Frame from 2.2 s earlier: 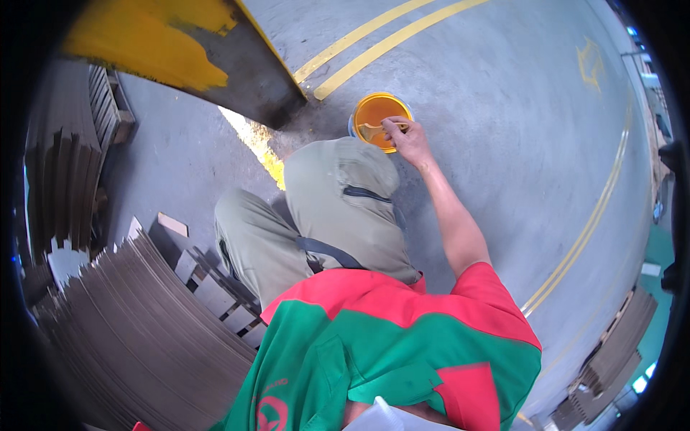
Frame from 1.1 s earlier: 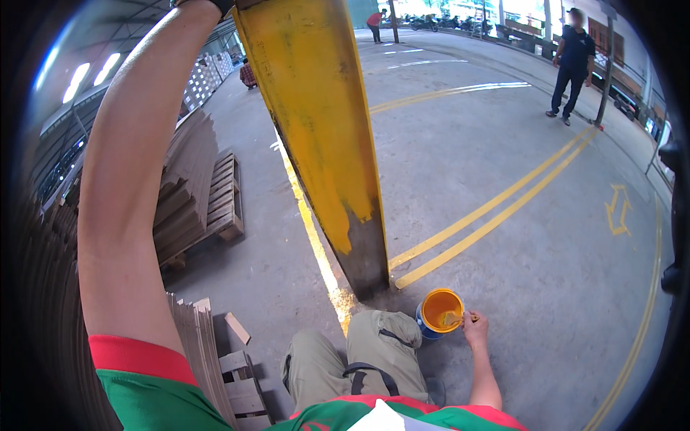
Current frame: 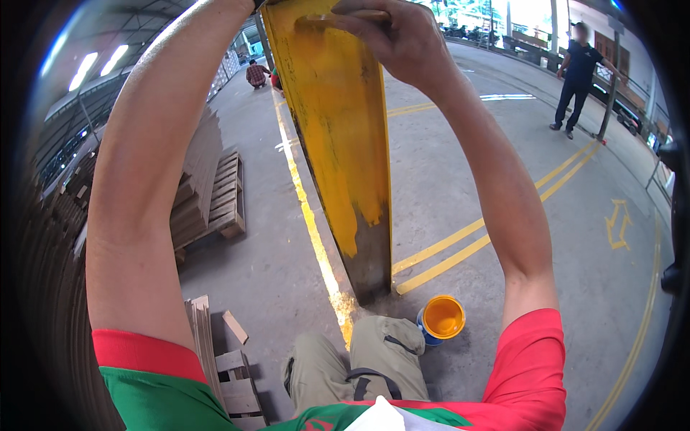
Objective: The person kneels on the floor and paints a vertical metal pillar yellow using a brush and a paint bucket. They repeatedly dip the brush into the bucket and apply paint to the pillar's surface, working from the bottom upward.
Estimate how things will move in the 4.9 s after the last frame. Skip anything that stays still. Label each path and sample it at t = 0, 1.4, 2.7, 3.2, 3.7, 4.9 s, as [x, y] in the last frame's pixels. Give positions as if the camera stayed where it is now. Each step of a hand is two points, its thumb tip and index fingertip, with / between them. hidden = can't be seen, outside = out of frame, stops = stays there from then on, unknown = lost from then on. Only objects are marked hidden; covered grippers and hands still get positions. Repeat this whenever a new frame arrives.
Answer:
wooden-handled paintbrush: [336, 20] [359, 26] [348, 22] [354, 12] stops
right hand: [348, 21]/[348, 14] [353, 47]/[351, 31] [349, 58]/[341, 42] [353, 52]/[352, 49] [346, 54]/[348, 52] [347, 44]/[351, 37]

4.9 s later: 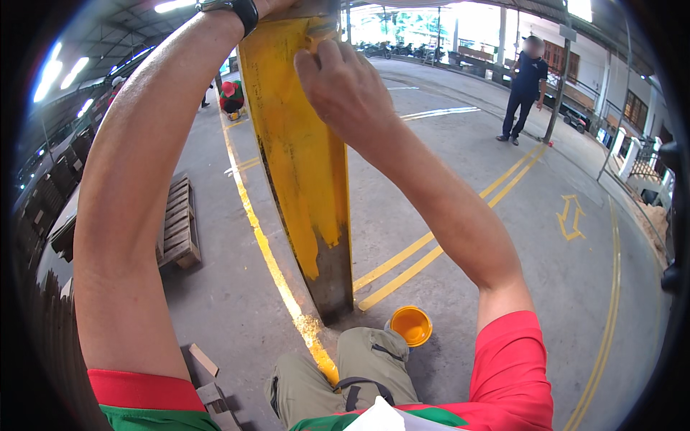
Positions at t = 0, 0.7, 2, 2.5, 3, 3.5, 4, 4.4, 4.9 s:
wooden-handled paintbrush: [320, 41] [316, 46] [300, 50] [302, 55] [304, 44] [313, 40] [312, 41] [308, 49] [301, 73]
small paint-edged cardboard piece: [302, 10] [302, 10] [261, 12] [261, 12] [264, 12] [267, 11] [267, 10] [246, 12] hidden
left hand: outside/[297, 1] outside outside outside outside outside outside outside outside
right hand: [315, 74]/[320, 66] [312, 75]/[310, 59] [305, 59]/[302, 48] [315, 55]/[304, 46] [313, 54]/[303, 35] [320, 49]/[309, 34] [321, 43]/[311, 32] [319, 54]/[308, 42] [327, 84]/[319, 73]

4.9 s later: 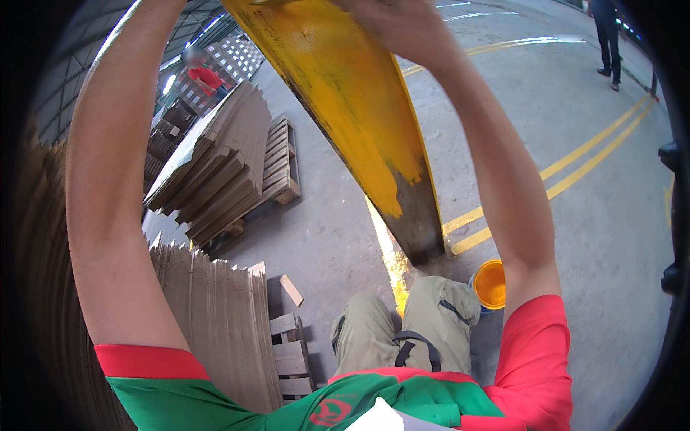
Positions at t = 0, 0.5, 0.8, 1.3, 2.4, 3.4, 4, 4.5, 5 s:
wooden-handled paintbrush: [293, 2] [305, 20] [285, 44] [348, 71] [516, 279] [502, 282] [503, 286] [495, 235] [335, 46]
small paint-edged cardboard piece: hidden hidden hidden outside [364, 303] [416, 274] [415, 269] [411, 272] [406, 276]
left hand: outside outside outside outside [362, 298]/[361, 295] [410, 272]/[406, 266] [407, 276]/[404, 272] [406, 270]/[402, 268] [402, 274]/[398, 270]
right hand: [327, 2]/outside [312, 23]/[304, 12] [289, 50]/[275, 33] [351, 90]/[343, 68] [529, 276]/[528, 282] [508, 278]/[509, 275] [509, 301]/[509, 294] [506, 259]/[507, 250] [357, 58]/[343, 42]

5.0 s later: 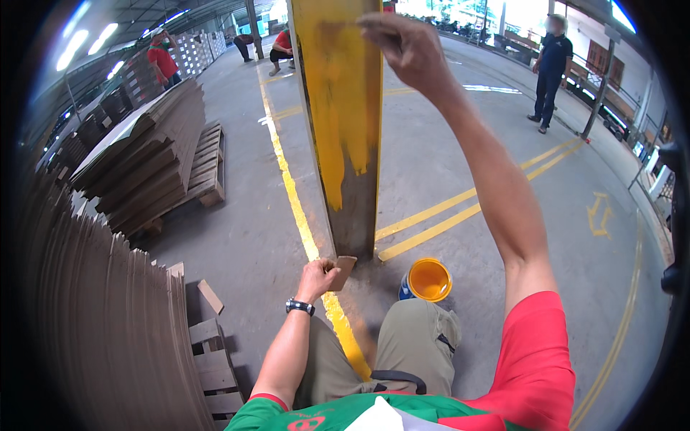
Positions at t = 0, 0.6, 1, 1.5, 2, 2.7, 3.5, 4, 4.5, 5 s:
wooden-handled paintbrush: [356, 26] [356, 52] [363, 49] [371, 18] outside [356, 27] [334, 5] outside outside outside
small paint-edged cardboard piece: [342, 273] [359, 288] [364, 287] [369, 289] [367, 288] [372, 288] [364, 293] [359, 297] stops
left hand: [337, 270]/[333, 267] [355, 285]/[352, 280] [359, 286]/[355, 282] [363, 288]/[360, 283] [362, 286]/[360, 282] [366, 288]/[364, 283] [359, 292]/[358, 287] [357, 295]/[354, 290] stops
right hand: [368, 39]/[363, 25] [364, 62]/[360, 51] [361, 44]/[369, 42] [376, 22]/[378, 15] outside [366, 23]/[361, 17] [348, 19]/[341, 1] outside outside outside

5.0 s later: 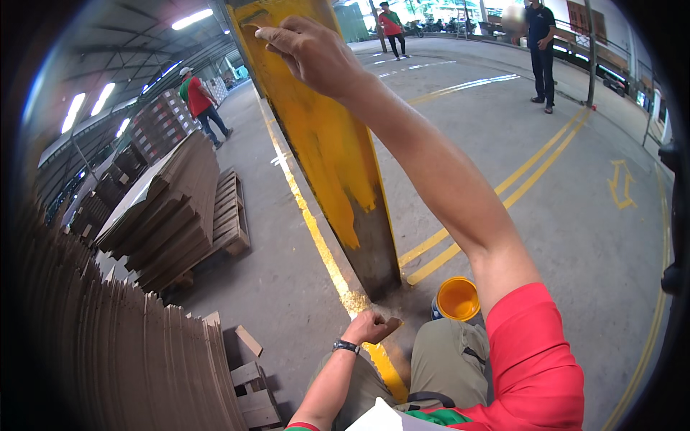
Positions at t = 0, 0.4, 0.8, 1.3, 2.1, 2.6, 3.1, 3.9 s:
wooden-handled paintbrush: [262, 29] [292, 25] [290, 21] [281, 27] [314, 40] [327, 66] [314, 14] [280, 10]
small paint-edged cardboard piece: [387, 329] [381, 333] [371, 342] [373, 341] [384, 340] [265, 322] [185, 399] [168, 380]
left hand: [386, 327]/[381, 323] [380, 330]/[375, 326] [371, 338]/[366, 334] [371, 337]/[368, 334] [378, 336]/[375, 332] [256, 317]/[256, 313] [178, 388]/[176, 388] [162, 371]/[163, 370]
right hand: [275, 49]/[259, 31] [300, 37]/[296, 20] [295, 29]/[295, 18] [290, 35]/[283, 25] [330, 48]/[324, 39] [371, 64]/[358, 70] [353, 7]/[338, 16] [303, 0]/[293, 14]

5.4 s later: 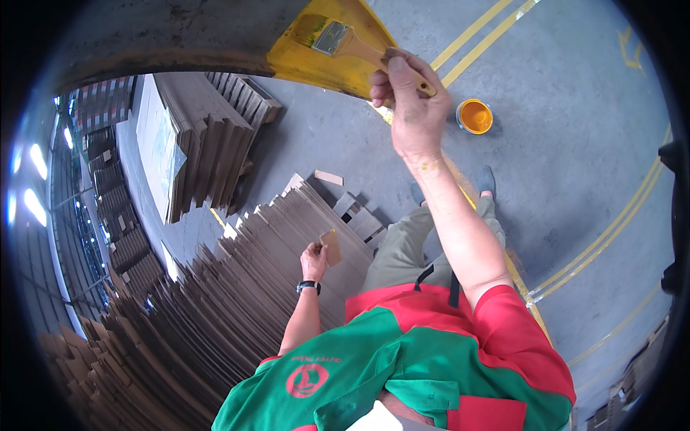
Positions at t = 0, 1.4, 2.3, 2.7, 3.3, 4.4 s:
wooden-handled paintbrush: [361, 51] [367, 64] [350, 72] [376, 87] [376, 88] [489, 134]
small paint-edged cardboard piece: [330, 248] [348, 235] [315, 216] [324, 183] [331, 173] [336, 155]
left hand: [325, 246]/[321, 246] [343, 234]/[341, 234] [305, 219]/[308, 217] [311, 183]/[313, 184] [320, 170]/[322, 173] [331, 152]/[331, 151]
right hand: [396, 61]/[385, 52] [388, 103]/[384, 88] [371, 84]/[373, 80] [384, 87]/[390, 87] [393, 93]/[393, 95] [491, 137]/[495, 136]

